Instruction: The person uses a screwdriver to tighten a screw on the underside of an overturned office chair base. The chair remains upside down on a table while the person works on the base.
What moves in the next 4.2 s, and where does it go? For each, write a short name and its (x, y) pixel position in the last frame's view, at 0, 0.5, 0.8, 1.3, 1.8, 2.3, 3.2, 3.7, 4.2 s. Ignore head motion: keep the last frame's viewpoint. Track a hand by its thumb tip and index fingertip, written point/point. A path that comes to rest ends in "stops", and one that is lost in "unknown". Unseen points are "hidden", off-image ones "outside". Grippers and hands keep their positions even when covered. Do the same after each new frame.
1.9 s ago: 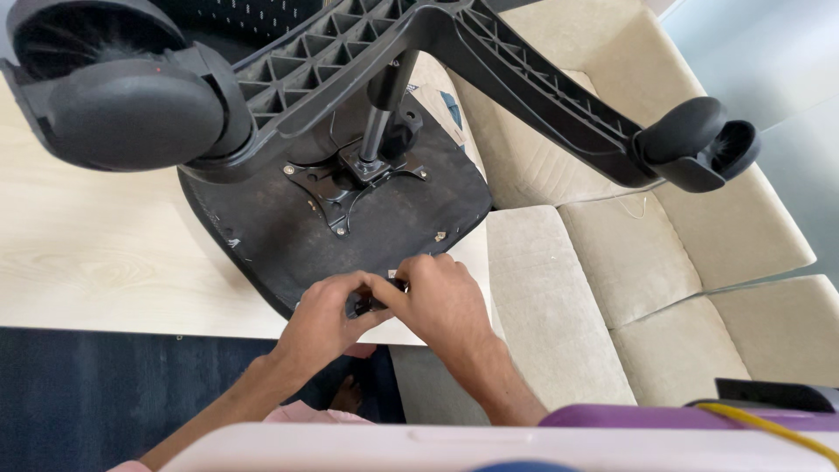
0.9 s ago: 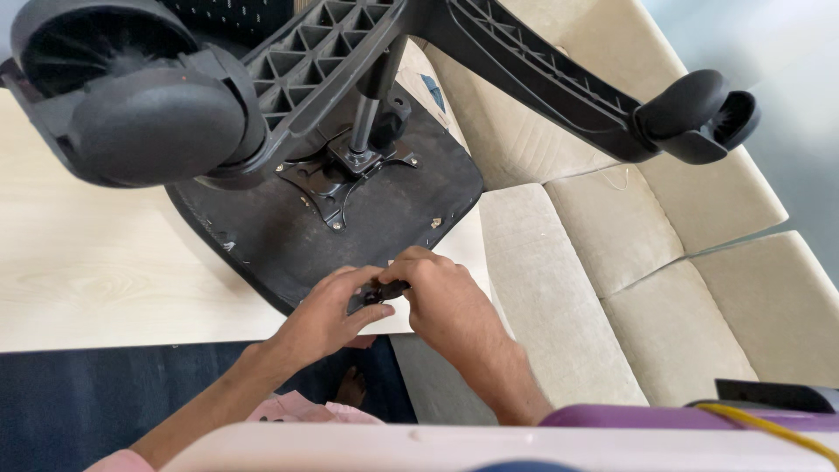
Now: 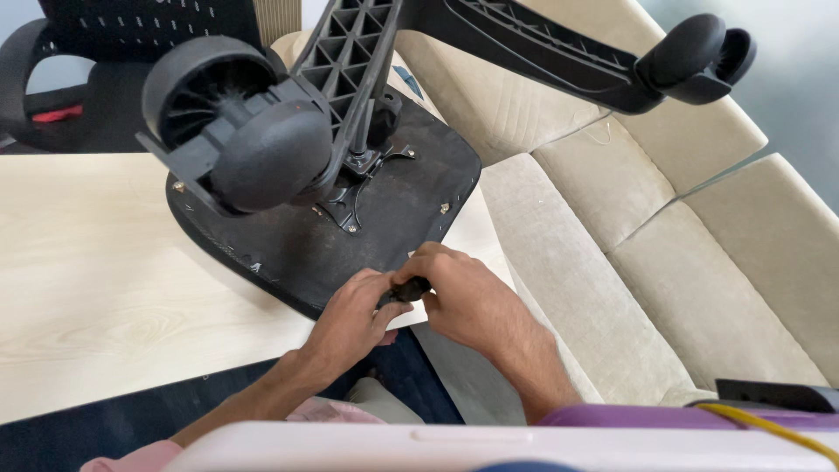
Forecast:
left hand: (410, 311)/(411, 288) (417, 303)/(409, 273) (428, 306)/(413, 285) (421, 299)/(403, 271) (423, 304)/(401, 279) (419, 305)/(401, 273) (420, 309)/(401, 286) (418, 309)/(400, 281) (421, 310)/(409, 281)
right hand: (422, 292)/(393, 277) (416, 302)/(419, 273) (432, 292)/(412, 287) (426, 302)/(415, 272) (428, 296)/(428, 281) (419, 291)/(406, 281) (391, 290)/(405, 271) (409, 298)/(412, 263) (422, 308)/(403, 285)

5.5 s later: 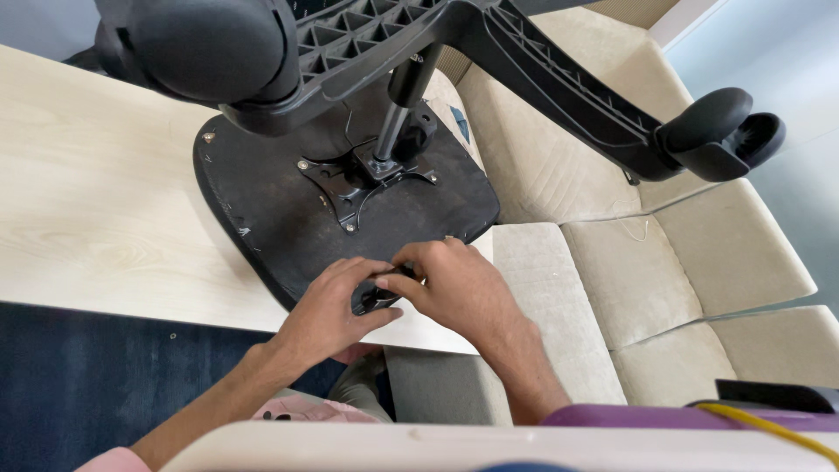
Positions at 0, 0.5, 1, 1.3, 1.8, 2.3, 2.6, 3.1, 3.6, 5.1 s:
left hand: (394, 315)/(386, 274) (389, 303)/(382, 267) (386, 300)/(388, 266) (392, 310)/(388, 274) (387, 310)/(384, 282) (392, 311)/(390, 292) (394, 309)/(387, 296) (388, 304)/(385, 282) (387, 303)/(381, 287) (389, 300)/(386, 261)
right hand: (394, 289)/(407, 282) (383, 279)/(399, 262) (382, 286)/(366, 252) (390, 278)/(414, 276) (378, 269)/(397, 270) (375, 285)/(409, 294) (377, 287)/(401, 277) (393, 282)/(411, 276) (402, 292)/(382, 273) (402, 279)/(389, 261)

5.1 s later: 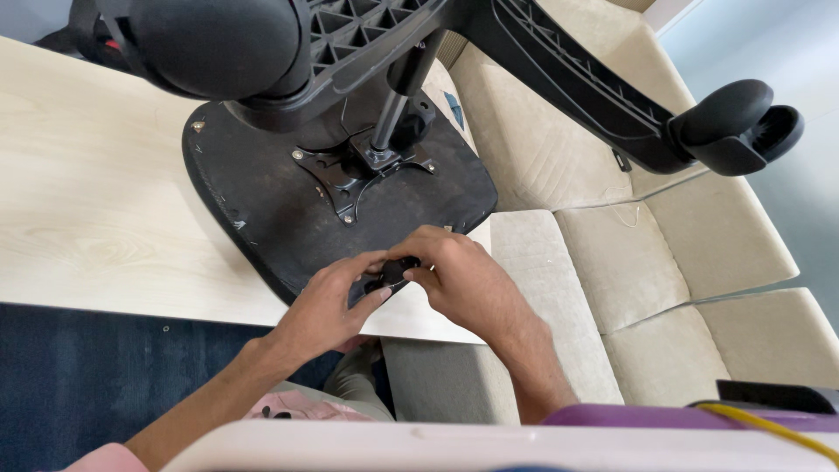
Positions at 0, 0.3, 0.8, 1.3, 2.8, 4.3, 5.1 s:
left hand: (389, 294)/(385, 255) (388, 294)/(383, 268) (389, 298)/(390, 269) (395, 297)/(388, 259) (395, 302)/(388, 272) (396, 302)/(387, 271) (392, 298)/(382, 268)
right hand: (404, 274)/(391, 256) (390, 282)/(382, 250) (385, 281)/(377, 250) (403, 279)/(393, 260) (392, 276)/(415, 277) (408, 286)/(383, 269) (392, 276)/(397, 255)

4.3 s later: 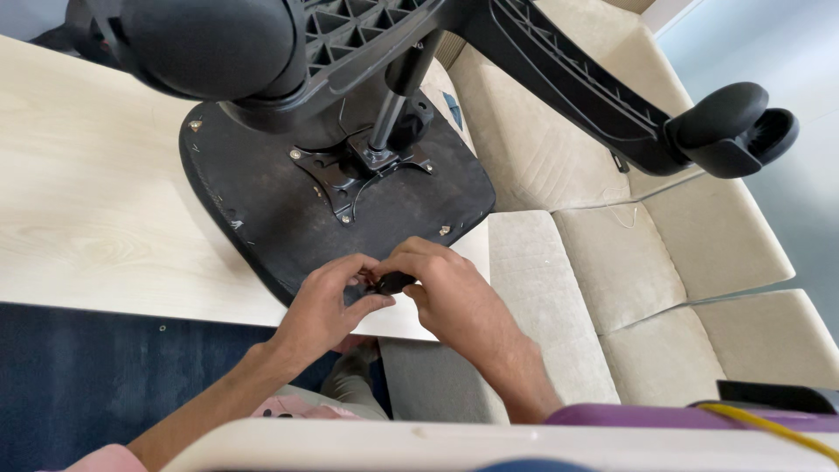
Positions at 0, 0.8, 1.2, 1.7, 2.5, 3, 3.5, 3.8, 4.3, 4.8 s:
right hand: (407, 289)/(382, 272) (390, 279)/(396, 259) (386, 272)/(377, 249) (390, 274)/(386, 254) (386, 265)/(416, 274) (385, 288)/(384, 267) (407, 296)/(388, 282) (397, 294)/(407, 284) (411, 278)/(422, 272) (397, 262)/(415, 264)

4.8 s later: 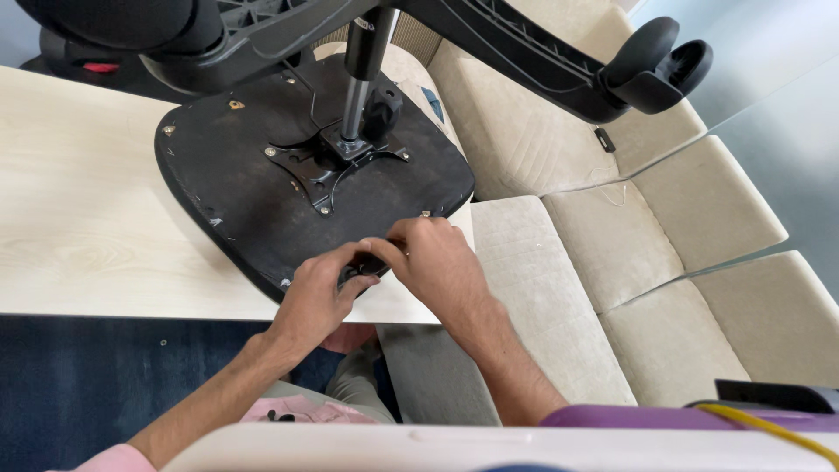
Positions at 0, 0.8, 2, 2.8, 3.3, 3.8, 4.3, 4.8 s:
stubby black screwdriver: (376, 260) (377, 263) (348, 267) (361, 259) (359, 266) (356, 265) (368, 270) (369, 268)
left hand: (374, 283)/(368, 255) (376, 293)/(370, 257) (365, 291)/(362, 270) (364, 285)/(361, 258) (368, 298)/(353, 280) (360, 289)/(362, 265) (375, 295)/(370, 255) (375, 298)/(367, 264)
right hand: (371, 248)/(391, 251) (386, 263)/(377, 251) (344, 267)/(319, 248) (363, 253)/(338, 244) (369, 270)/(342, 257) (340, 272)/(341, 247) (361, 270)/(366, 249) (368, 275)/(388, 266)

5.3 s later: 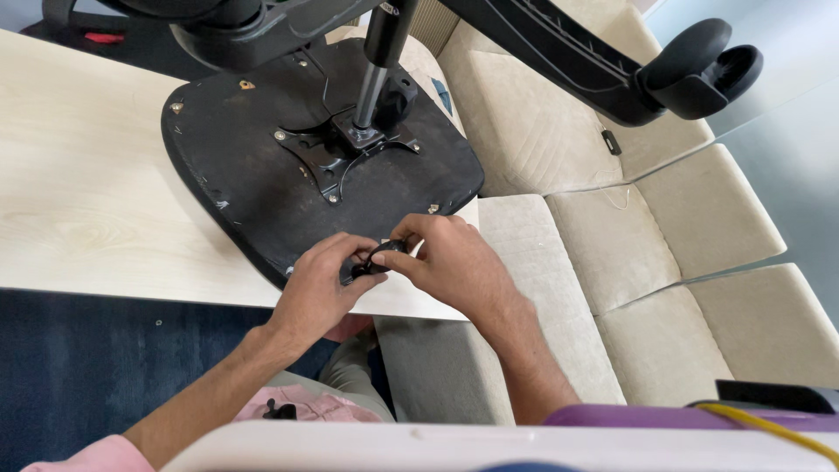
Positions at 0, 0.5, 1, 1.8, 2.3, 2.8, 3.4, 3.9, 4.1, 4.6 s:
stubby black screwdriver: (387, 252) (384, 245) (380, 247) (368, 249) (367, 243) (368, 242) (373, 262) (382, 266) (381, 266) (373, 267)
left hand: (379, 283)/(372, 253) (382, 274)/(381, 246) (380, 272)/(376, 239) (372, 281)/(367, 263) (372, 268)/(368, 246) (375, 274)/(367, 235) (378, 284)/(377, 252) (383, 297)/(373, 271) (384, 299)/(368, 275) (381, 298)/(365, 265)
right hand: (389, 263)/(402, 250) (378, 254)/(384, 225) (382, 254)/(373, 229) (365, 250)/(356, 227) (365, 240)/(349, 220) (367, 243)/(362, 221) (379, 252)/(407, 260) (379, 270)/(383, 240) (382, 270)/(390, 254) (369, 270)/(362, 254)

